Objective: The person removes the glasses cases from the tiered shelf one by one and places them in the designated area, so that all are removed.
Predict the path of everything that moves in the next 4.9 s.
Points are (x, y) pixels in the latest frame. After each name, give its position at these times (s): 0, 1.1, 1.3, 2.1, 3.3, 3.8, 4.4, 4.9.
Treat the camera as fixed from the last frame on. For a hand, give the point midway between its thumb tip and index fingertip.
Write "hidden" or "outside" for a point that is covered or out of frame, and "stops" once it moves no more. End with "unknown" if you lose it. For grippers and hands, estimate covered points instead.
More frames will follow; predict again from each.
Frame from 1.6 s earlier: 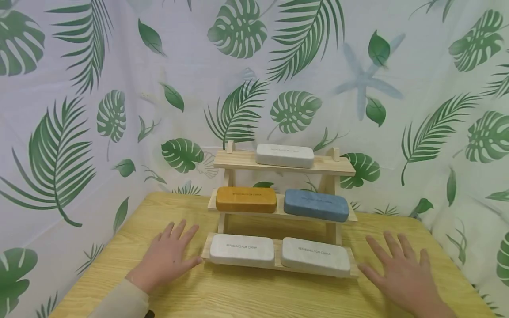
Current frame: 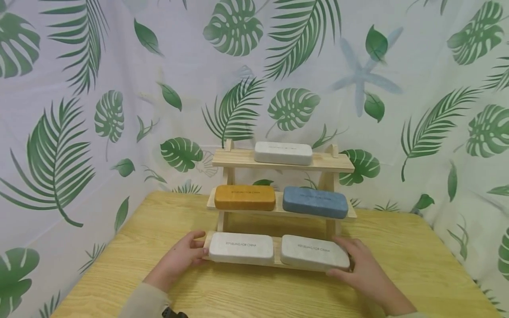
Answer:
white glasses case: (316, 253) (315, 253) (316, 252) (335, 254) (391, 240) (391, 235) (380, 234) (380, 235)
right hand: (330, 244) (331, 245) (331, 246) (349, 241) (399, 231) (398, 227) (388, 225) (388, 226)

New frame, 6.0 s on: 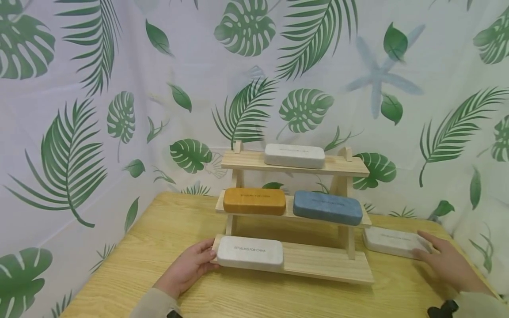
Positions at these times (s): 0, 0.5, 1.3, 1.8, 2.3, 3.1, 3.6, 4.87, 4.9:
right hand: (410, 230) (411, 230) (394, 230) (375, 235) (348, 242) (301, 248) (283, 247) (268, 245) (268, 245)

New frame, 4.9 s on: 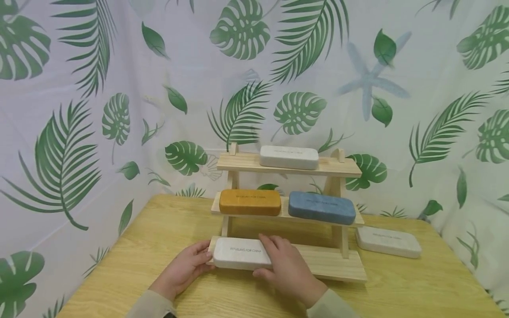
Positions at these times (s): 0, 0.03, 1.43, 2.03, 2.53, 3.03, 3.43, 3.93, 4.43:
white glasses case: (246, 254) (245, 254) (260, 255) (293, 255) (318, 260) (349, 259) (380, 256) (406, 258) (403, 259)
right hand: (264, 245) (264, 245) (277, 246) (305, 246) (328, 248) (357, 247) (386, 246) (411, 246) (407, 249)

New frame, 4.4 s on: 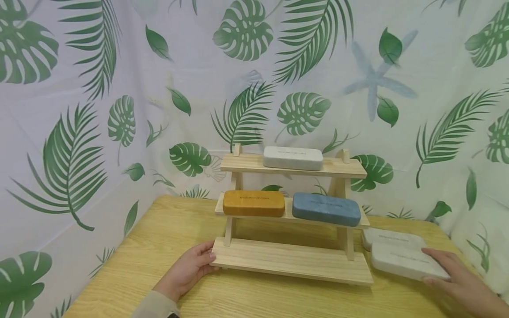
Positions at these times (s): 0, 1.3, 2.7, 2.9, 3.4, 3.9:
right hand: (414, 251) (407, 248) (404, 234) (402, 231) (389, 224) (369, 215)

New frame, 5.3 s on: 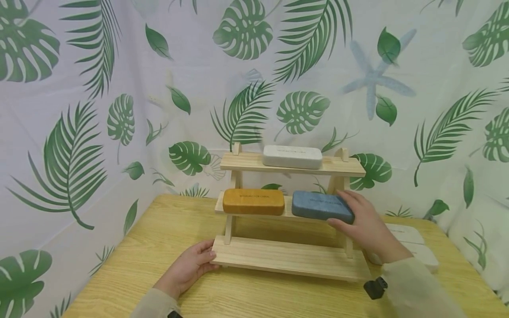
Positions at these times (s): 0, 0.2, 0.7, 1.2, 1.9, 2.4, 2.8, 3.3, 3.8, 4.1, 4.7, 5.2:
blue glasses case: (324, 207) (324, 207) (323, 206) (324, 206) (330, 212) (340, 218) (349, 222) (361, 228) (374, 235) (384, 245) (413, 264) (413, 272)
right hand: (333, 201) (331, 200) (330, 201) (331, 201) (335, 206) (346, 211) (353, 215) (365, 219) (377, 225) (386, 234) (414, 252) (413, 260)

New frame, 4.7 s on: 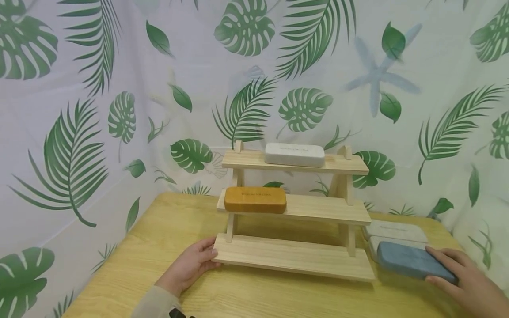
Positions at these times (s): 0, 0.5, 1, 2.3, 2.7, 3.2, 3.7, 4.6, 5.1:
right hand: (418, 252) (416, 259) (411, 259) (407, 253) (405, 249) (401, 237) (388, 228) (352, 219) (330, 212)

